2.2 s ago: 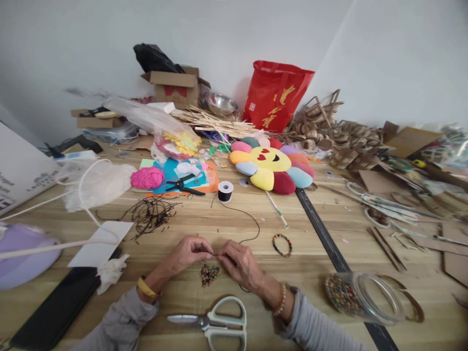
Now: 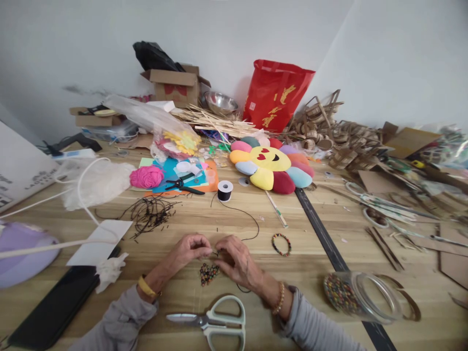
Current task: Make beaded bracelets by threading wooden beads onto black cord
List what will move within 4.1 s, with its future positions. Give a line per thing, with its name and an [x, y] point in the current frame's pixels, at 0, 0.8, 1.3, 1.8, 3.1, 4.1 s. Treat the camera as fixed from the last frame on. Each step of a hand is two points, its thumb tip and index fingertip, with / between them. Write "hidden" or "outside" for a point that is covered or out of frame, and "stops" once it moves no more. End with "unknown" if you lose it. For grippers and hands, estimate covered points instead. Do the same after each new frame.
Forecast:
small wooden bead: hidden hidden [204, 268] [209, 249] [215, 252] [216, 253]
left hand: [213, 252]/[207, 254] [200, 264]/[203, 267] [202, 267]/[204, 271] [209, 251]/[207, 251] [213, 257]/[211, 253] [214, 257]/[211, 254]
right hand: [216, 263]/[215, 253] [222, 253]/[220, 256] [222, 253]/[220, 257] [229, 242]/[229, 247] [221, 254]/[219, 258] [221, 254]/[218, 260]

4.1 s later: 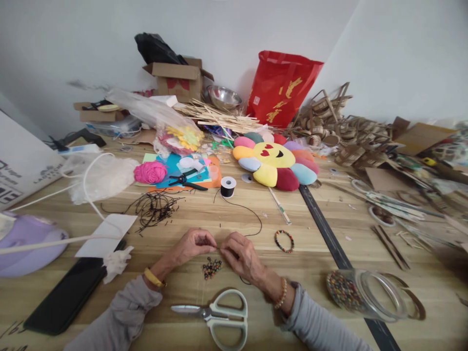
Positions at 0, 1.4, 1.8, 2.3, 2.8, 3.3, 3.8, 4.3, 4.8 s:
left hand: [217, 252]/[214, 249] [214, 246]/[210, 246] [216, 250]/[213, 251] [218, 251]/[215, 253] [215, 243]/[211, 247] [214, 248]/[210, 251] [213, 253]/[210, 255] [210, 251]/[209, 254] [213, 284]/[213, 252]
right hand: [224, 250]/[221, 254] [223, 255]/[221, 243] [222, 255]/[220, 253] [224, 251]/[221, 255] [224, 248]/[221, 250] [225, 248]/[220, 243] [220, 258]/[219, 249] [214, 252]/[212, 253] [222, 251]/[221, 254]

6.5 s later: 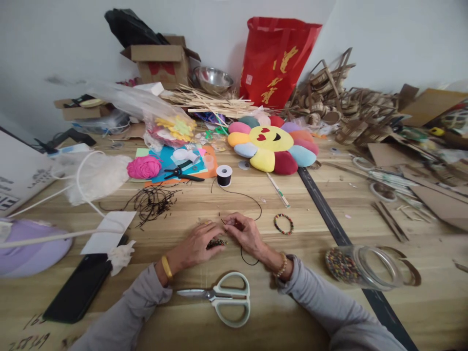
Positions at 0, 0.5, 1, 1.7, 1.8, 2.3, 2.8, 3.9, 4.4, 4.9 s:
small wooden bead: hidden hidden [206, 246] [210, 232] [210, 233] [211, 234] [212, 235] [212, 237] [215, 233] hidden
left hand: [223, 246]/[223, 239] [205, 248]/[206, 247] [205, 247]/[205, 251] [211, 237]/[208, 235] [211, 237]/[208, 235] [211, 238]/[210, 236] [212, 239]/[209, 237] [213, 239]/[210, 240] [212, 233]/[210, 237] [212, 234]/[210, 239]
right hand: [225, 227]/[224, 224] [225, 230]/[221, 233] [222, 233]/[218, 235] [219, 237]/[218, 240] [220, 235]/[218, 238] [218, 235]/[217, 239] [218, 236]/[217, 240] [215, 241]/[214, 241] [220, 235]/[217, 236] [217, 237]/[215, 238]

